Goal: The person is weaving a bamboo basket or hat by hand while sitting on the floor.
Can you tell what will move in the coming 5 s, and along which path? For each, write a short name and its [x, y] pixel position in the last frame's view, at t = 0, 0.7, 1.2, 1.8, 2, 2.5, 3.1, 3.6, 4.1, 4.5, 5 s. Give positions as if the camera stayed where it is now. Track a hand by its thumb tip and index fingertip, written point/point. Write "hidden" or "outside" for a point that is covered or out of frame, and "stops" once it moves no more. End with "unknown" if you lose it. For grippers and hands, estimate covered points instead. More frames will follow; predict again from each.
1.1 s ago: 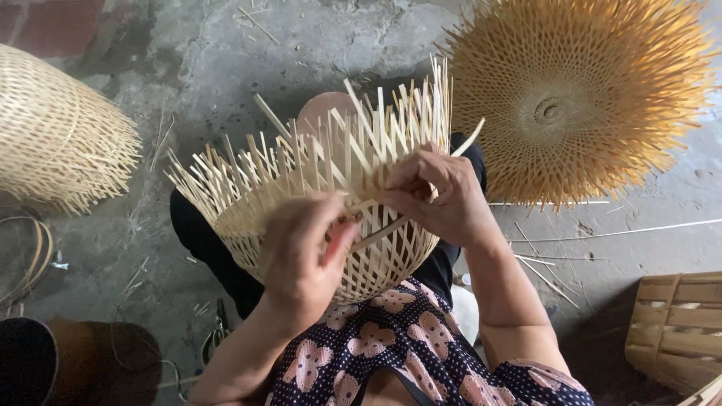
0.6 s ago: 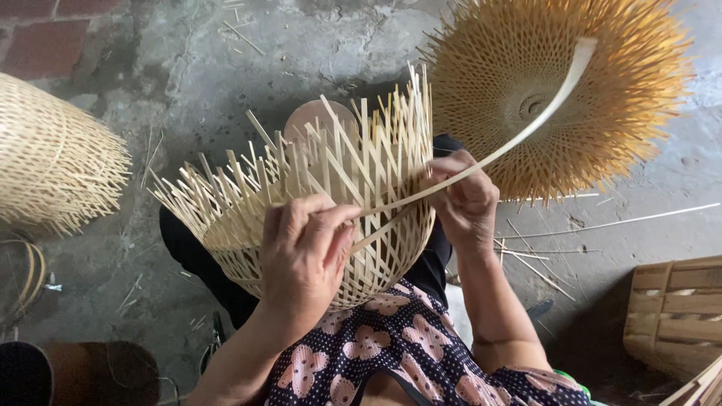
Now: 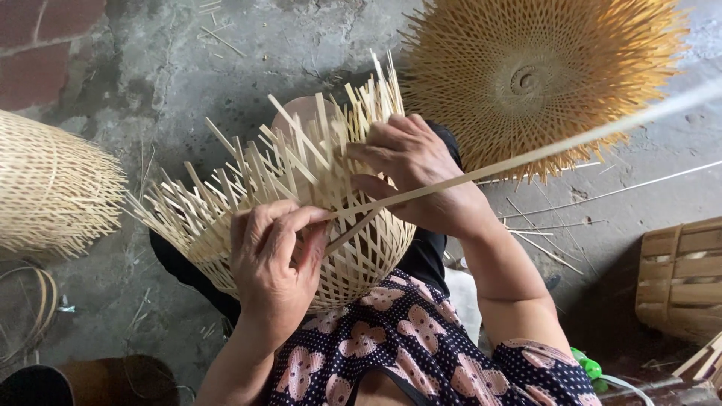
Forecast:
unfinished pale bamboo basket: [296, 209] [287, 210] [287, 211] [285, 210] [287, 210] [293, 207] [288, 213] [295, 212] [290, 213] [299, 214] [281, 220]
long bamboo weaving strip: [513, 162] [502, 162] [490, 196] [429, 194] [457, 130] [456, 127] [395, 173] [365, 190] [355, 205] [335, 207] [340, 208]
left hand: [329, 226]/[315, 216] [330, 225]/[314, 219] [335, 228]/[314, 220] [322, 220]/[309, 213] [322, 222]/[319, 206] [325, 227]/[316, 217] [328, 197]/[302, 210] [287, 213]/[260, 204] [163, 246]/[187, 214] [175, 247]/[172, 233] [264, 223]/[231, 201]
right hand: [353, 179]/[347, 153] [345, 195]/[351, 182] [330, 217]/[333, 190] [343, 219]/[356, 207] [345, 233]/[339, 225] [372, 180]/[387, 175] [360, 189]/[373, 181] [359, 189]/[373, 181] [348, 206]/[365, 201] [332, 205]/[342, 202] [335, 202]/[348, 200]

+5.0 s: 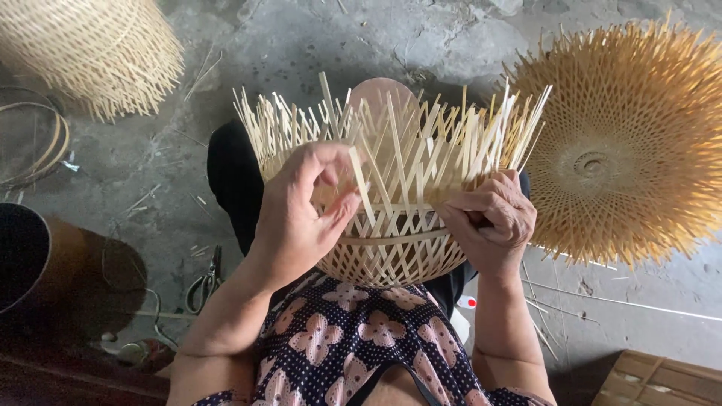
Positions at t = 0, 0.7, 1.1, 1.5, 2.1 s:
left hand: [366, 187]/[352, 153] [385, 201]/[362, 141] [376, 195]/[349, 144] [392, 192]/[377, 149] [411, 205]/[403, 187]

